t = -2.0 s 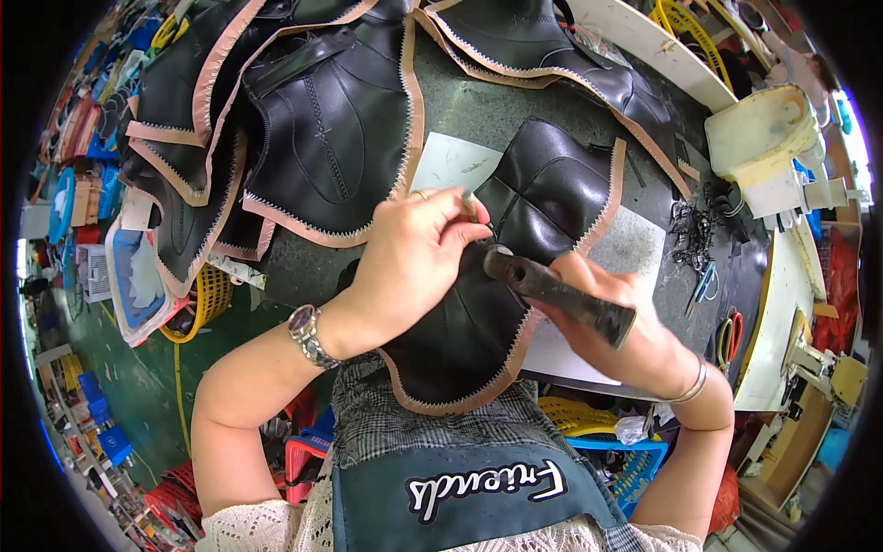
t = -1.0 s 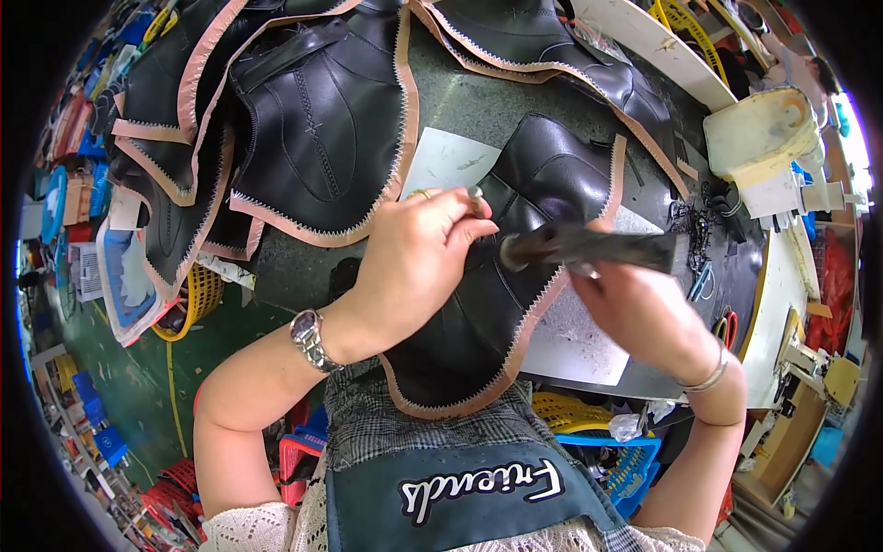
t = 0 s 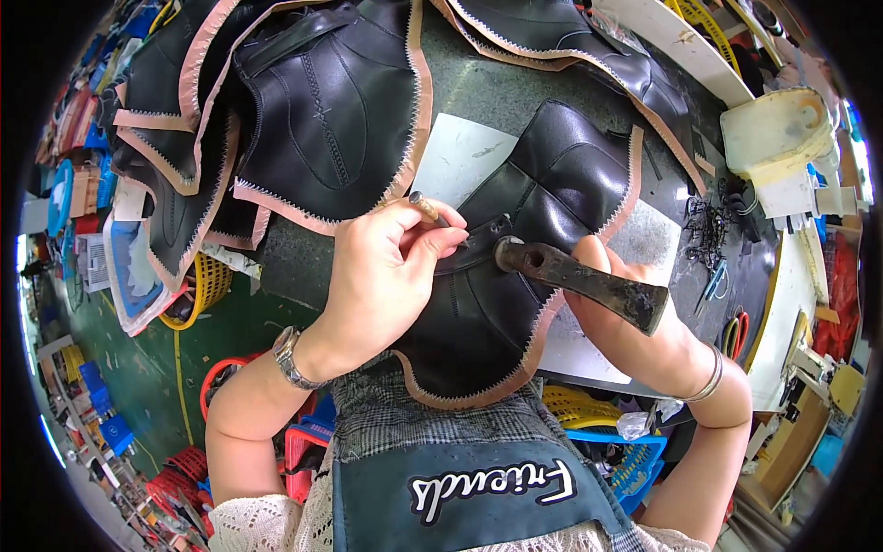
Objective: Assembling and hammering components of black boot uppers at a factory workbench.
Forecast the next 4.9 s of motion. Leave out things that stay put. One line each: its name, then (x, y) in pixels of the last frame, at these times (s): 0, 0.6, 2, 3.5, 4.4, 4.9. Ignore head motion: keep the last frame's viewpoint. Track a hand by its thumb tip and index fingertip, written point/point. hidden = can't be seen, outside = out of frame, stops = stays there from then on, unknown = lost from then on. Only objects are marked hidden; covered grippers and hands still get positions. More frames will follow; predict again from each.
metal hammer: (579, 280) (597, 243) (587, 307) (741, 302) (617, 286) (603, 297)
thin metal punch: (426, 208) (479, 224) (395, 125) (511, 43) (512, 263) (483, 306)
black boot upper with tan trim: (504, 255) (513, 262) (350, 127) stops
black boot upper with tan trim: (559, 30) (559, 30) (559, 30) (616, 33) (576, 294) (561, 255)
left hand: (449, 227)/(454, 230) (470, 238)/(474, 228) (422, 183)/(403, 181) (495, 39)/(494, 32) (481, 280)/(483, 241) (437, 305)/(446, 282)
right hand: (574, 288)/(584, 270) (589, 267)/(599, 244) (579, 316)/(590, 300) (717, 304)/(714, 314) (597, 297)/(613, 286) (596, 306)/(614, 287)

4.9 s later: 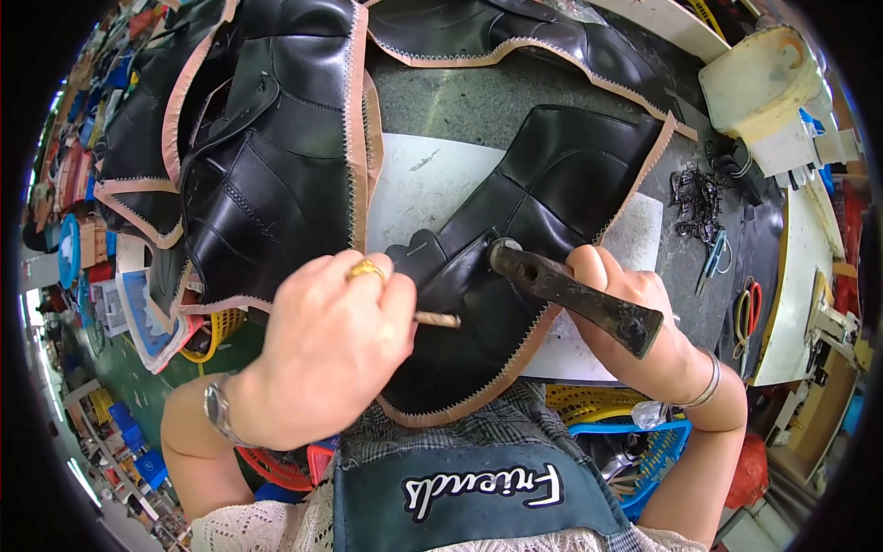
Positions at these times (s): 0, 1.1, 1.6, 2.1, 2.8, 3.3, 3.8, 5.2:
metal hammer: (573, 294) (574, 312) (600, 277) (576, 279) (580, 280) (583, 269) (599, 249) (626, 220)
thin metal punch: (436, 319) (437, 182) (449, 286) (443, 227) (439, 229) (440, 216) (480, 208) (454, 212)
black boot upper with tan trim: (490, 262) (494, 262) (493, 271) (498, 269) (501, 268) (501, 266) (505, 274) (495, 276)
left hand: (394, 322)/(391, 301) (464, 215)/(476, 208) (447, 299)/(467, 283) (466, 245)/(474, 233) (466, 249)/(471, 242) (463, 235)/(472, 231) (484, 229)/(479, 221) (470, 228)/(467, 229)
right hand: (568, 304)/(583, 282) (586, 339)/(590, 296) (598, 299)/(597, 278) (596, 308)/(601, 286) (593, 300)/(602, 280) (596, 292)/(605, 274) (604, 290)/(605, 262) (654, 276)/(651, 244)

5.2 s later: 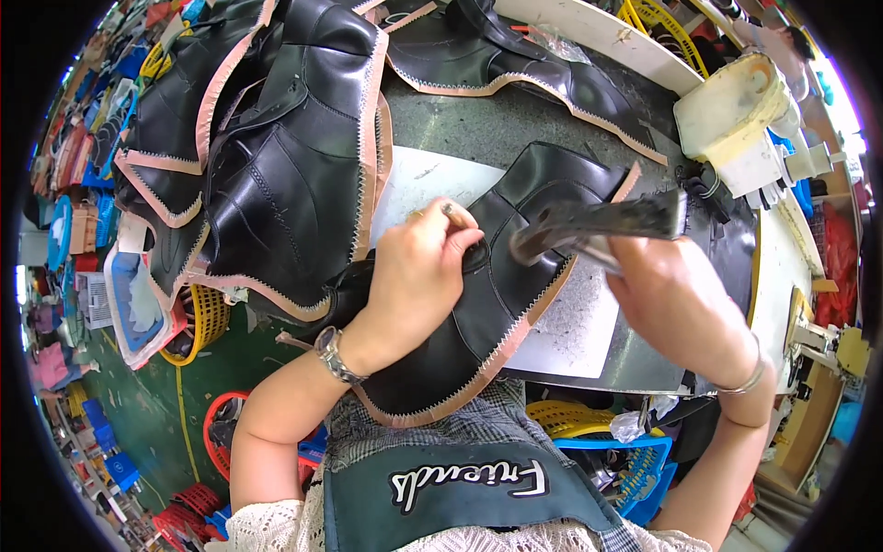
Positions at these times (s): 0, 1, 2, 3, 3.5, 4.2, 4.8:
metal hammer: (600, 224) (629, 180) (596, 224) (588, 287) (689, 259) (718, 276) (620, 286)
thin metal punch: (454, 215) (447, 247) (456, 240) (476, 269) (254, 99) (344, 211) (489, 369)
black boot upper with tan trim: (486, 276) (470, 285) (481, 284) (482, 302) (240, 78) (336, 154) (336, 154)
black boot upper with tan trim: (510, 59) (510, 59) (510, 59) (510, 59) (510, 59) (581, 20) (470, 263)
left hand: (468, 229)/(464, 231) (439, 256)/(440, 253) (454, 255)/(463, 247) (466, 291)/(454, 268) (252, 117)/(243, 89) outside (486, 370)/(473, 342)
right hand: (626, 272)/(622, 242) (609, 245)/(637, 248) (593, 275)/(600, 249) (584, 323)/(593, 314) (660, 286)/(675, 295) (689, 304)/(699, 309) (602, 320)/(615, 309)

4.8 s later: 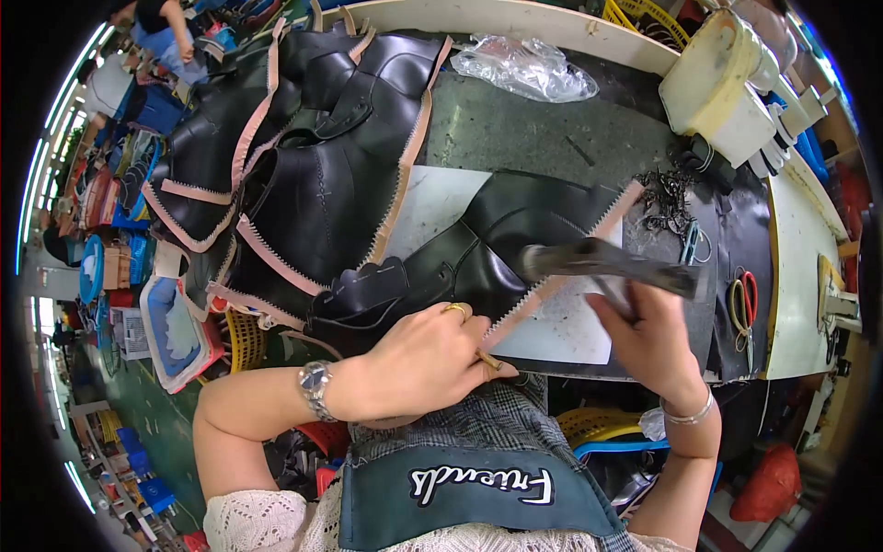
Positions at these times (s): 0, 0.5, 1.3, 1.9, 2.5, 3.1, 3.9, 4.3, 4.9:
metal hammer: (607, 265) (530, 291) (528, 298) (541, 241) (559, 224) (570, 189) (510, 293) (522, 264) (529, 256)
thin metal punch: (488, 360) (426, 331) (386, 262) (427, 261) (407, 242) (458, 268) (388, 276) (413, 286) (390, 268)
black boot upper with tan trim: (462, 262) (467, 278) (466, 289) (457, 291) (459, 290) (467, 296) (458, 299) stops
left hand: (485, 361)/(471, 336) (418, 325)/(413, 279) (416, 272)/(419, 266) (434, 274)/(433, 266) (424, 257)/(428, 263) (450, 281)/(445, 271) (402, 289)/(407, 288) (415, 295)/(414, 286) (404, 283)/(409, 282)
right hand: (594, 301)/(606, 288) (541, 309)/(543, 292) (534, 327)/(536, 309) (535, 294)/(552, 268) (556, 271)/(569, 252) (594, 231)/(612, 209) (539, 313)/(521, 283) (532, 311)/(536, 289) (544, 302)/(539, 275)

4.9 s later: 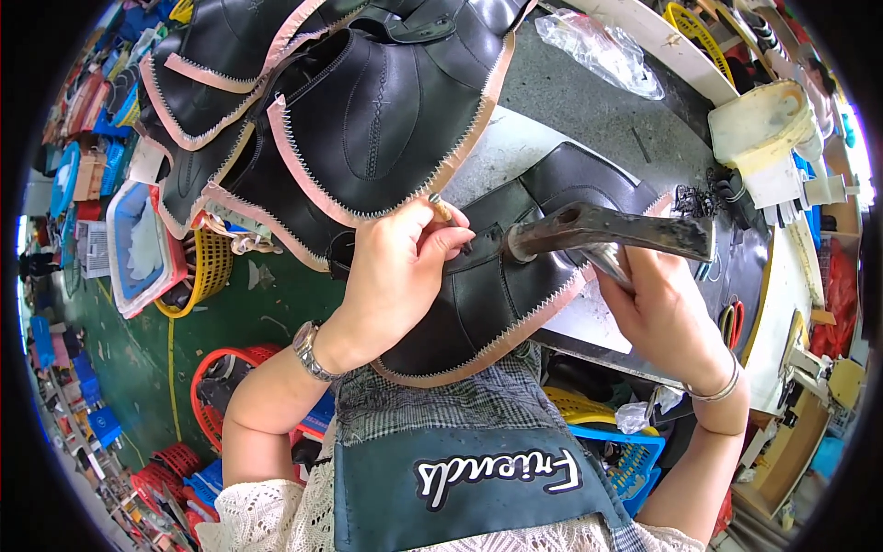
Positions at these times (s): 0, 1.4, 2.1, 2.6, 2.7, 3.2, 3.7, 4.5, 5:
metal hammer: (607, 233) (747, 194) (676, 295) (725, 314) (727, 348) (726, 331) stops
thin metal punch: (440, 207) (478, 240) (470, 207) (576, 109) (569, 102) hidden hidden hidden hidden
black boot upper with tan trim: (497, 259) (507, 258) (506, 254) (513, 182) (512, 175) (508, 180) (509, 184) (520, 195) (491, 206)
left hand: (454, 228)/(459, 229) (474, 248)/(476, 244) (460, 272)/(436, 217) (533, 150)/(527, 115) (531, 148)/(521, 117) (525, 66)/(532, 59) (520, 168)/(523, 90) (512, 208)/(529, 183) (455, 234)/(476, 213)
right hand: (608, 282)/(612, 254) (736, 244)/(757, 244) (654, 306)/(662, 326) (729, 316)/(742, 311) (721, 293)/(735, 285) (689, 238)/(694, 235) (686, 239)/(707, 227) (697, 241)/(703, 224) (697, 242)/(703, 225)

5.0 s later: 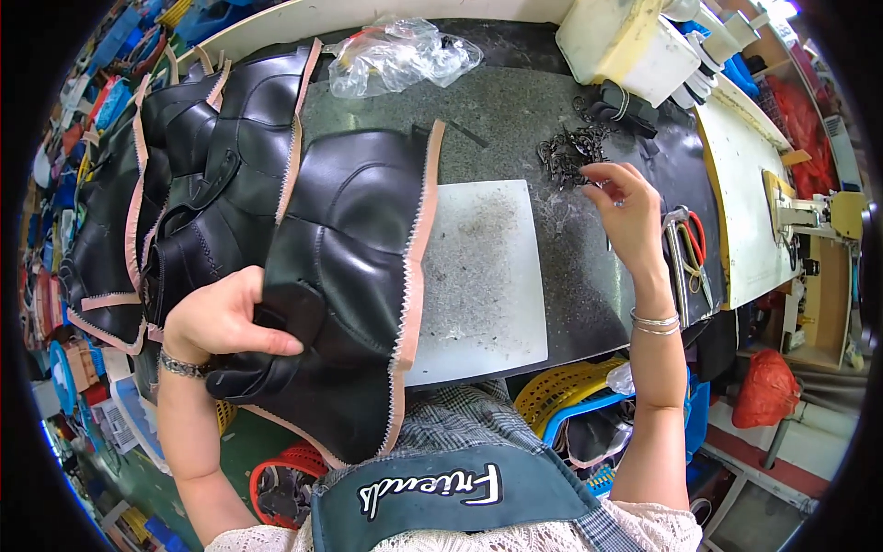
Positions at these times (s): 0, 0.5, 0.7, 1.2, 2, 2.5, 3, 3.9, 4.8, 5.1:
black boot upper with tan trim: (338, 297) (351, 290) (353, 290) (353, 289) (343, 297) (351, 301) (341, 303) (356, 322) (363, 328) (370, 326)
small dark metal buckle: (584, 177) (579, 164) (582, 161) (575, 182) (342, 318) (327, 325) (332, 316) hidden hidden hidden
left hand: (299, 356)/(311, 326) (322, 340)/(327, 284) (322, 334)/(330, 282) (321, 335)/(329, 288) (320, 345)/(326, 306) (318, 347)/(310, 330) (324, 325)/(311, 321) (339, 327)/(331, 309) (324, 331)/(325, 297) (331, 329)/(331, 297)
right hand: (590, 190)/(588, 169) (588, 172)/(589, 160) (586, 170)/(586, 159) (580, 171)/(582, 156) (363, 319)/(352, 309) (367, 310)/(339, 310) (344, 305)/(335, 284) (365, 294)/(308, 276) (377, 314)/(371, 296) (378, 317)/(372, 299)

